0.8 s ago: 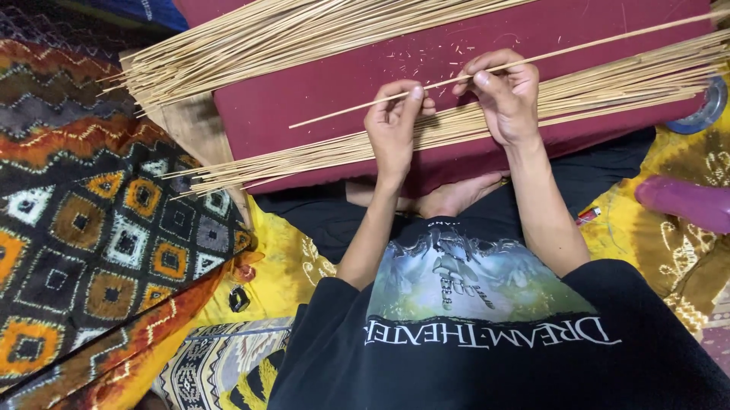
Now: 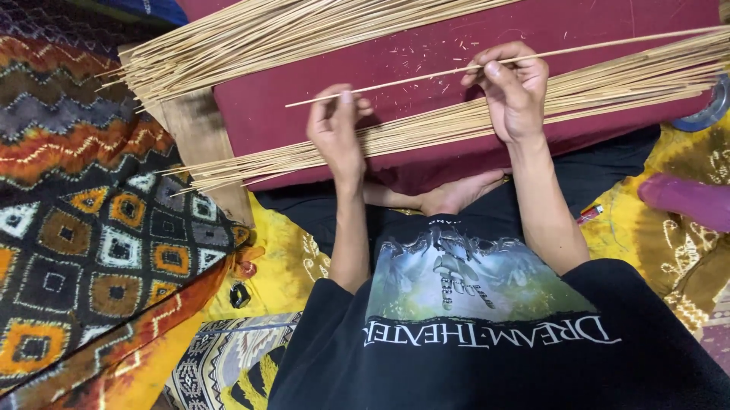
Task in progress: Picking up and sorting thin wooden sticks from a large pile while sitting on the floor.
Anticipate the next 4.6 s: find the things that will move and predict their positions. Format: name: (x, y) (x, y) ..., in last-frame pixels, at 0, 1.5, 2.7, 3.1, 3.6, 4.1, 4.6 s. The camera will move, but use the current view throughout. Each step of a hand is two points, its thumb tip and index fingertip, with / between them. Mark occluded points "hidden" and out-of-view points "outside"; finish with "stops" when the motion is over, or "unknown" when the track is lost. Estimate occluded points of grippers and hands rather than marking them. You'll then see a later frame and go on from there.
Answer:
long thin wooden stick: (522, 58) (520, 57) (517, 57) (516, 58) (534, 53) (554, 53) (524, 60)
left hand: (349, 95)/(348, 84) (366, 99)/(377, 85) (378, 102)/(380, 84) (349, 95)/(380, 83) (356, 92)/(364, 85) (354, 98)/(380, 88) (373, 97)/(373, 89)

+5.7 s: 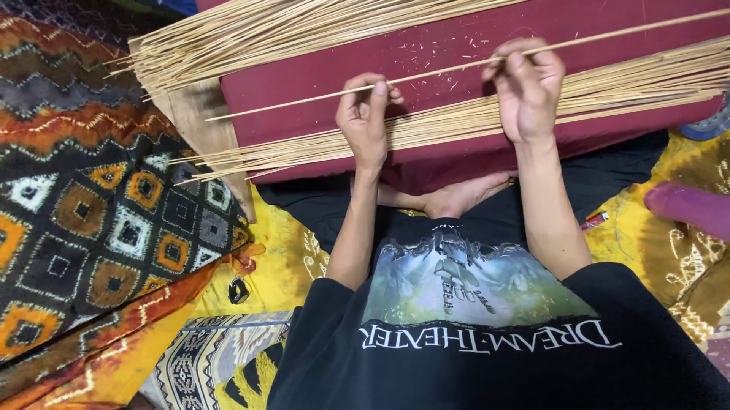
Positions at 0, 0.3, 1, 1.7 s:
long thin wooden stick: (479, 63) (471, 59) (423, 45) (404, 45)
left hand: (385, 87)/(381, 76) (373, 82)/(373, 72) (398, 59)/(396, 47) (384, 55)/(380, 44)
right hand: (510, 60)/(507, 51) (522, 50)/(514, 46) (470, 29)/(466, 23) (474, 31)/(471, 22)

